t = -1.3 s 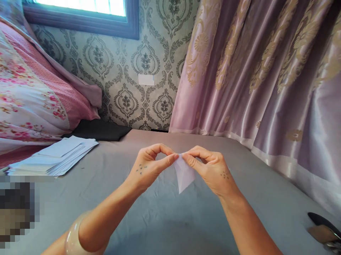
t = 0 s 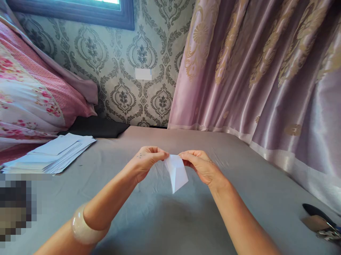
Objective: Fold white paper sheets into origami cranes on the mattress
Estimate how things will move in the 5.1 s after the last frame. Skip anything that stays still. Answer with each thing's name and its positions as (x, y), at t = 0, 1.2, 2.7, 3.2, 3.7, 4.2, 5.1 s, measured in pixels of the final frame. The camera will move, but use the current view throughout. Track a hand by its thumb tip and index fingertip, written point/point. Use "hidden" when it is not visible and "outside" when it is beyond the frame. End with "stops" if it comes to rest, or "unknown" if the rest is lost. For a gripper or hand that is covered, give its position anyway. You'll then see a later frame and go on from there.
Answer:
folded white origami paper: (177, 172) (164, 192) (184, 189) (175, 192) (177, 190) stops
left hand: (171, 154)/(166, 158) (158, 207)/(155, 199) (175, 173)/(171, 183) (170, 174)/(164, 178) (170, 179)/(164, 178) (177, 189)/(175, 182) (176, 190)/(179, 189)
right hand: (179, 156)/(177, 160) (174, 200)/(169, 200) (191, 187)/(191, 186) (185, 194)/(183, 189) (186, 189)/(185, 179) (186, 189)/(184, 181) (187, 192)/(183, 190)

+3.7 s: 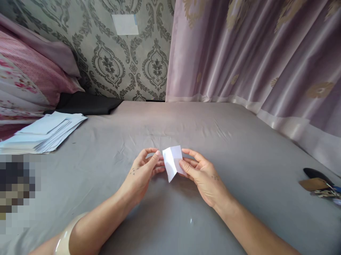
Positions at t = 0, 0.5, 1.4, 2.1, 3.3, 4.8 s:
folded white origami paper: (173, 161) (173, 159) (174, 161) (177, 164) (175, 172) (173, 172)
left hand: (164, 152)/(159, 151) (172, 161)/(170, 154) (170, 162)/(174, 162) (170, 165)/(174, 166) (173, 170)/(176, 171) (172, 167)/(173, 168)
right hand: (181, 161)/(181, 151) (182, 160)/(180, 153) (183, 163)/(178, 162) (184, 166)/(179, 166) (183, 171)/(180, 173) (180, 170)/(176, 172)

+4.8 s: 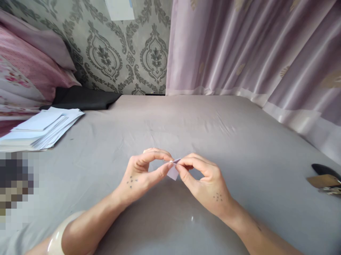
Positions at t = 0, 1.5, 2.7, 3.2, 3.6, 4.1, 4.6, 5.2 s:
folded white origami paper: (173, 170) (177, 159) (174, 161) (175, 164) (175, 167) (176, 172) (181, 171) (174, 152)
left hand: (172, 165)/(173, 165) (175, 162)/(170, 150) (173, 159)/(172, 160) (173, 160)/(172, 164) (172, 159)/(167, 168) (175, 164)/(177, 165) (180, 172)/(178, 177) (174, 158)/(174, 162)
right hand: (181, 168)/(176, 170) (181, 159)/(177, 160) (182, 160)/(182, 165) (182, 162)/(182, 170) (182, 164)/(186, 173) (180, 163)/(187, 158) (183, 159)/(183, 151) (177, 161)/(175, 163)

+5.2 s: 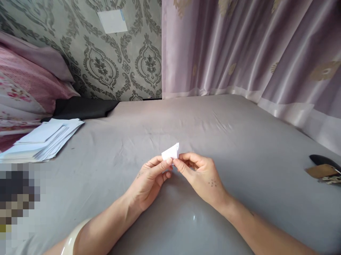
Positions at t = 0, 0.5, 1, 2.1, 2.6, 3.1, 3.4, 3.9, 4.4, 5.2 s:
folded white origami paper: (171, 153) (173, 158) (175, 159) (176, 162) (172, 146) (166, 114) (162, 109) (161, 110) (161, 109) (165, 113)
left hand: (172, 159)/(172, 162) (174, 166)/(173, 164) (173, 167)/(177, 162) (175, 168)/(180, 164) (173, 151)/(173, 152) (165, 117)/(167, 115) (162, 113)/(164, 112) (161, 114)/(163, 115) (161, 113)/(161, 113) (164, 116)/(165, 117)
right hand: (175, 161)/(173, 163) (181, 163)/(178, 166) (181, 167)/(179, 164) (180, 171)/(180, 168) (177, 150)/(175, 153) (166, 116)/(167, 119) (163, 112)/(164, 114) (164, 112)/(163, 114) (160, 111)/(163, 107) (170, 109)/(166, 110)

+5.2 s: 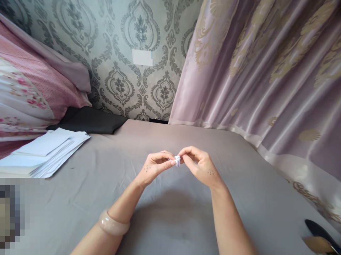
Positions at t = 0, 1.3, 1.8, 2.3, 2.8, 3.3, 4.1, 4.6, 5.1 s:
folded white origami paper: (177, 160) (174, 156) (172, 149) (172, 149) (172, 155) (170, 149) (164, 161) (168, 156) (170, 158)
left hand: (176, 163)/(176, 163) (172, 157)/(172, 159) (172, 156)/(173, 154) (171, 154)/(169, 152) (173, 152)/(172, 156) (170, 150)/(171, 150) (169, 152)/(169, 159) (160, 142)/(166, 162) (172, 151)/(165, 165)
right hand: (183, 157)/(179, 157) (180, 152)/(178, 147) (174, 154)/(172, 155) (173, 152)/(176, 150) (176, 149)/(176, 150) (171, 152)/(170, 153) (166, 157)/(162, 165) (170, 155)/(167, 164) (171, 154)/(174, 169)

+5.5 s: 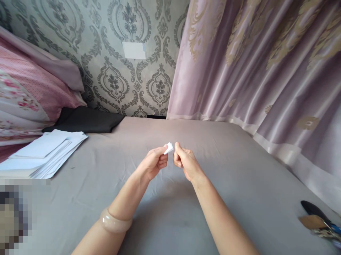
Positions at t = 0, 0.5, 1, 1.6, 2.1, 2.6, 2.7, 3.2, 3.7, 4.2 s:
folded white origami paper: (169, 148) (169, 143) (170, 147) (167, 166) (171, 176) stops
left hand: (170, 144)/(163, 155) (169, 143)/(169, 151) (171, 147)/(170, 151) (170, 154)/(165, 164) (169, 160)/(166, 165) (171, 182)/(170, 178) (171, 181)/(170, 177) (171, 180)/(171, 180) (170, 178)/(170, 181) (167, 178)/(169, 181)
right hand: (178, 141)/(178, 160) (168, 149)/(171, 160) (168, 153)/(169, 156) (169, 165)/(170, 168) (174, 178)/(175, 179) (177, 180)/(176, 174) (178, 181)/(176, 173) (178, 180)/(175, 175) (178, 178)/(175, 179) (178, 180)/(177, 181)

